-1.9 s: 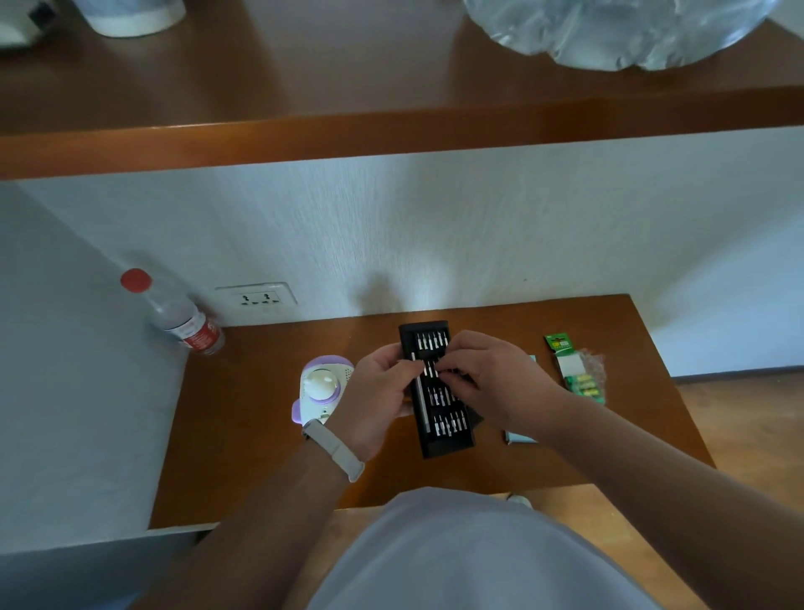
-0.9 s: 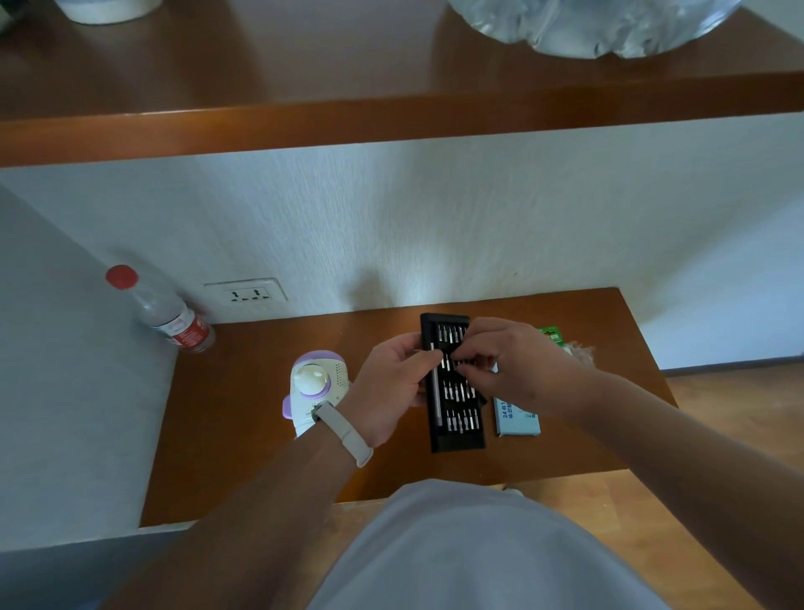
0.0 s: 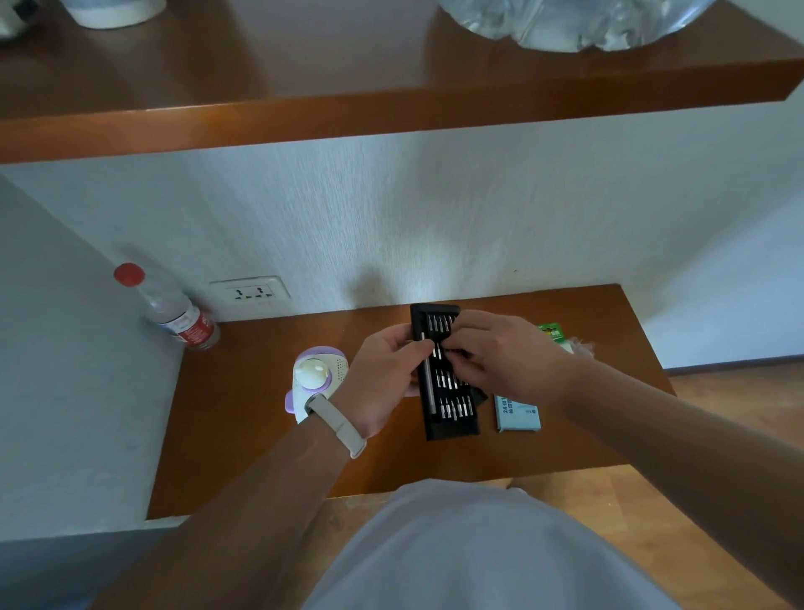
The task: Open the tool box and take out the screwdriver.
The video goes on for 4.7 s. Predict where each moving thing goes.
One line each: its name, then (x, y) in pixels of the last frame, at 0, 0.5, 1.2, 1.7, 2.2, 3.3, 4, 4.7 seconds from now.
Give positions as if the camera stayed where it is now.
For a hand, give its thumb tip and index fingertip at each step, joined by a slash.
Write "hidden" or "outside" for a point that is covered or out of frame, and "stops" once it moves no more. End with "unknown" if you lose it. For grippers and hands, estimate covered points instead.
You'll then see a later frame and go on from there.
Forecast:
black screwdriver bit tray: (445, 372) (446, 387) (464, 373) (469, 372) (475, 374) (474, 364) (511, 367) (549, 354)
silver screwdriver: (428, 377) (429, 393) (444, 376) (448, 376) (455, 378) (450, 366) (487, 379) (528, 372)
left hand: (428, 344)/(440, 333) (429, 356)/(442, 346) (445, 340)/(459, 333) (449, 342)/(462, 335) (456, 344)/(468, 339) (453, 333)/(471, 323) (488, 346)/(481, 326) (525, 335)/(513, 324)
right hand: (453, 358)/(450, 352) (451, 369)/(449, 363) (471, 355)/(467, 355) (466, 349)/(462, 347) (474, 355)/(469, 354) (497, 334)/(468, 353) (505, 344)/(496, 343) (540, 335)/(531, 340)

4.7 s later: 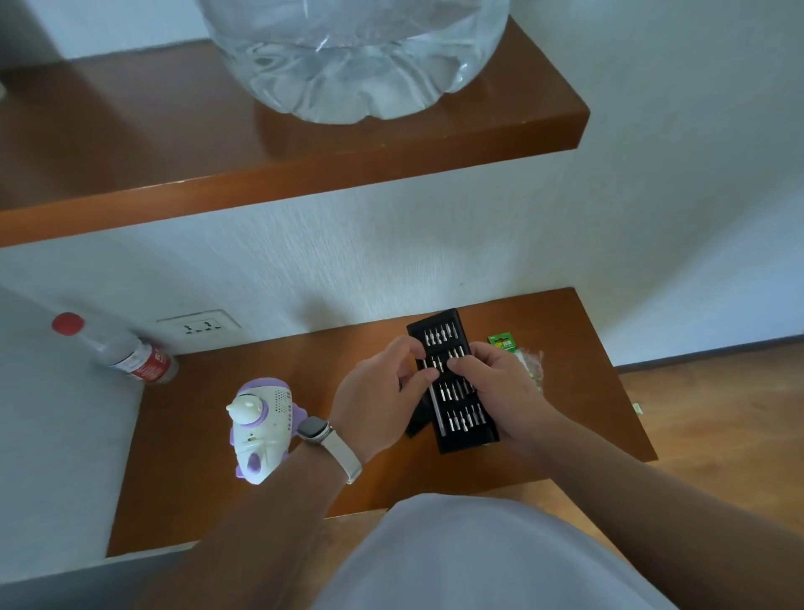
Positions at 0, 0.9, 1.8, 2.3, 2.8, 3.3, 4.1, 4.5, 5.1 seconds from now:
black screwdriver bit tray: (454, 382) (434, 390) (372, 419) (370, 421) (381, 439) stops
silver screwdriver: (436, 401) (421, 407) (306, 405) (300, 409) (336, 402) (380, 399) (418, 378) (417, 382) (406, 399)
left hand: (431, 364)/(423, 352) (418, 384)/(419, 376) (301, 382)/(305, 370) (295, 385)/(299, 373) (332, 376)/(338, 363) (383, 368)/(388, 356) (424, 378)/(427, 372) (420, 380)/(427, 378) (408, 398)/(413, 393)
right hand: (447, 363)/(443, 366) (434, 373)/(429, 375) (359, 403)/(369, 416) (368, 402)/(380, 410) (391, 395)/(378, 386) (415, 379)/(418, 374) (435, 370)/(430, 368) (428, 375)/(423, 378) (417, 388)/(407, 401)

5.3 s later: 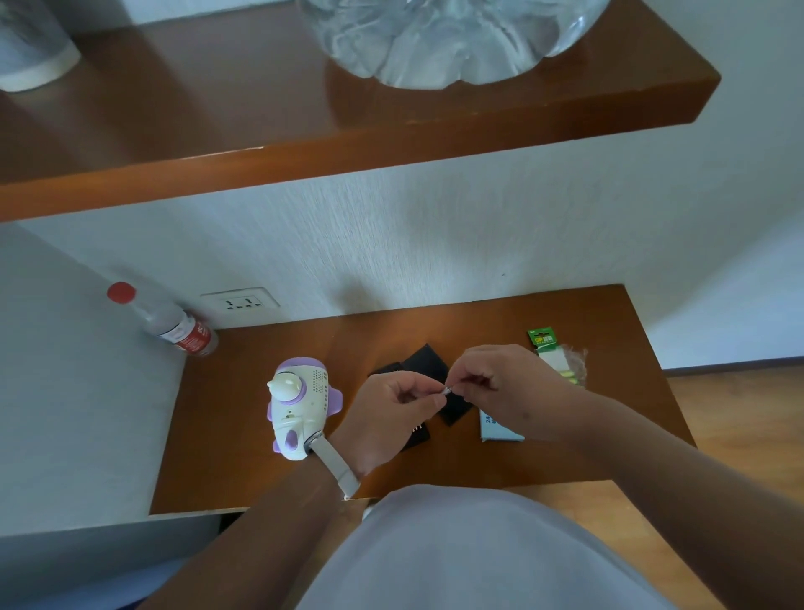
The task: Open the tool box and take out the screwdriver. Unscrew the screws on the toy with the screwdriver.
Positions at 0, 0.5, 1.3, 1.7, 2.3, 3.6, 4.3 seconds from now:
silver screwdriver: (443, 392) (396, 395) (284, 396) (301, 389) (318, 377) (306, 352) (323, 394)
white and purple toy: (299, 405) (299, 405) (299, 405) (299, 405) (297, 406) (262, 356) (256, 375)
left hand: (442, 390)/(450, 386) (397, 372)/(403, 366) (268, 386)/(268, 385) (260, 403)/(252, 388) (283, 407)/(299, 388) (249, 350)/(240, 332) (245, 385)/(230, 349)
right hand: (453, 381)/(444, 390) (418, 377)/(417, 365) (290, 404)/(286, 418) (305, 396)/(298, 411) (320, 383)/(310, 391) (322, 359)/(309, 368) (328, 407)/(337, 431)

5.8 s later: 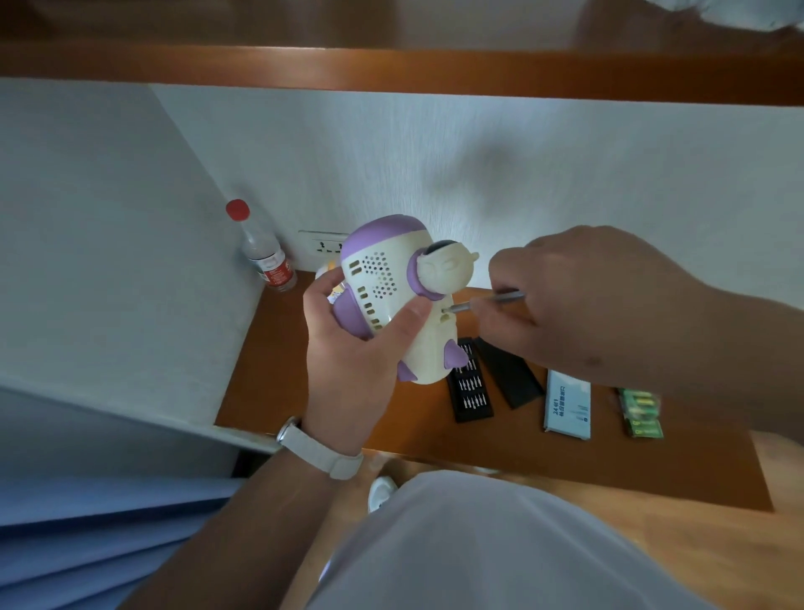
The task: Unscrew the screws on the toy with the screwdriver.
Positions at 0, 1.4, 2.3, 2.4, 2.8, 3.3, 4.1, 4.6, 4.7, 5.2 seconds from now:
silver screwdriver: (498, 299) (545, 285) (577, 265) (590, 265) (579, 276) (582, 275) (576, 272) (579, 277) (575, 279) (580, 274)
white and purple toy: (400, 297) (444, 280) (471, 259) (474, 258) (477, 260) (475, 263) (474, 261) (475, 271) stops
left hand: (421, 307)/(357, 270) (461, 287)/(395, 247) (492, 265)/(427, 223) (496, 262)/(431, 221) (496, 267)/(437, 225) (497, 268)/(435, 227) (496, 267)/(435, 228) (498, 275)/(436, 234) (495, 275)/(435, 235) (491, 275)/(435, 236)
right hand: (476, 299)/(517, 306) (522, 282)/(568, 290) (544, 261)/(576, 266) (554, 252)/(597, 280) (560, 270)/(587, 272) (551, 261)/(588, 284) (558, 271)/(574, 271) (543, 270)/(595, 284) (547, 277)/(580, 277) (539, 258)/(608, 282)

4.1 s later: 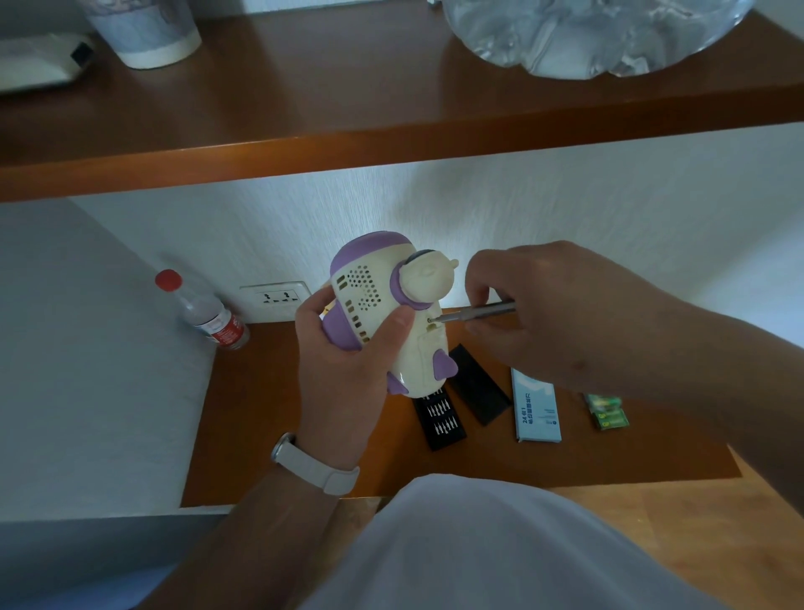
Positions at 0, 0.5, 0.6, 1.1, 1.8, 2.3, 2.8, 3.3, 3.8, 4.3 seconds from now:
silver screwdriver: (480, 312) (484, 316) (482, 318) (483, 313) (477, 309) (491, 309) (468, 325) (452, 317) (423, 319) (388, 328)
white and purple toy: (388, 313) (392, 322) (390, 323) (389, 323) (384, 321) (380, 320) (386, 327) (380, 333) (357, 335) (324, 344)
left hand: (405, 319)/(347, 284) (410, 325)/(350, 289) (406, 326)/(349, 290) (404, 326)/(350, 292) (398, 323)/(343, 290) (391, 323)/(337, 292) (394, 326)/(341, 297) (396, 333)/(342, 307) (376, 335)/(316, 306) (343, 345)/(288, 315)
right hand: (462, 315)/(479, 310) (450, 315)/(500, 321) (456, 319)/(486, 315) (445, 303)/(508, 319) (440, 301)/(490, 317) (473, 306)/(495, 321) (449, 337)/(459, 345) (423, 331)/(434, 343) (404, 329)/(422, 351) (372, 340)/(380, 358)

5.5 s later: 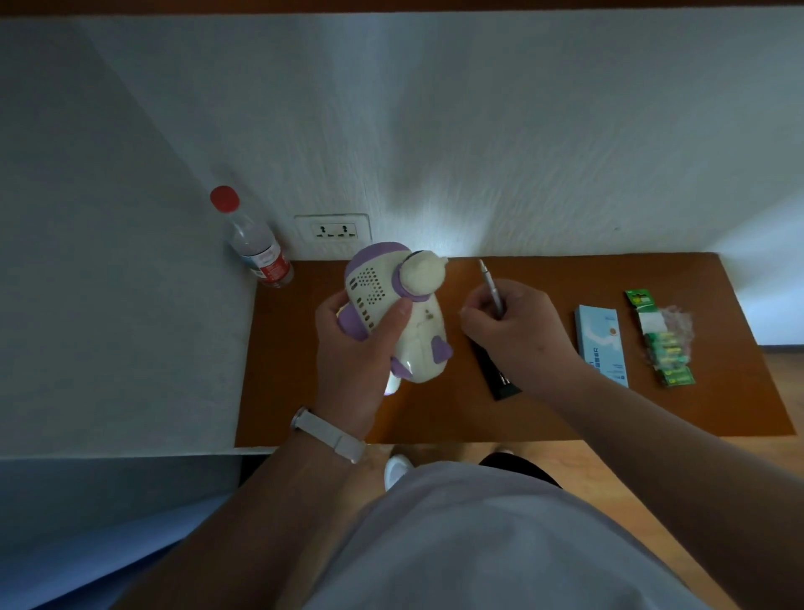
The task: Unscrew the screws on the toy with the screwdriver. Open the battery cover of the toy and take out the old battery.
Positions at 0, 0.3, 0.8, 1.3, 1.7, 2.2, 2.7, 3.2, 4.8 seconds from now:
silver screwdriver: (492, 289) (465, 327) (444, 340) (452, 341) (458, 351) (445, 354) (459, 371) stops
white and purple toy: (396, 312) (370, 325) (360, 341) (359, 354) (369, 354) (369, 355) (379, 340) (425, 289) (648, 291)
left hand: (411, 310)/(358, 285) (374, 318)/(341, 304) (357, 336)/(332, 322) (354, 350)/(333, 333) (367, 349)/(345, 330) (367, 347)/(344, 331) (378, 331)/(350, 313) (430, 289)/(392, 256) (701, 324)/(579, 255)
right hand: (462, 311)/(465, 321) (449, 346)/(452, 354) (434, 353)/(440, 357) (442, 352)/(447, 357) (462, 352)/(458, 352) (451, 356)/(458, 362) (461, 338)/(460, 343) (491, 289)/(486, 258) (661, 331)/(682, 253)

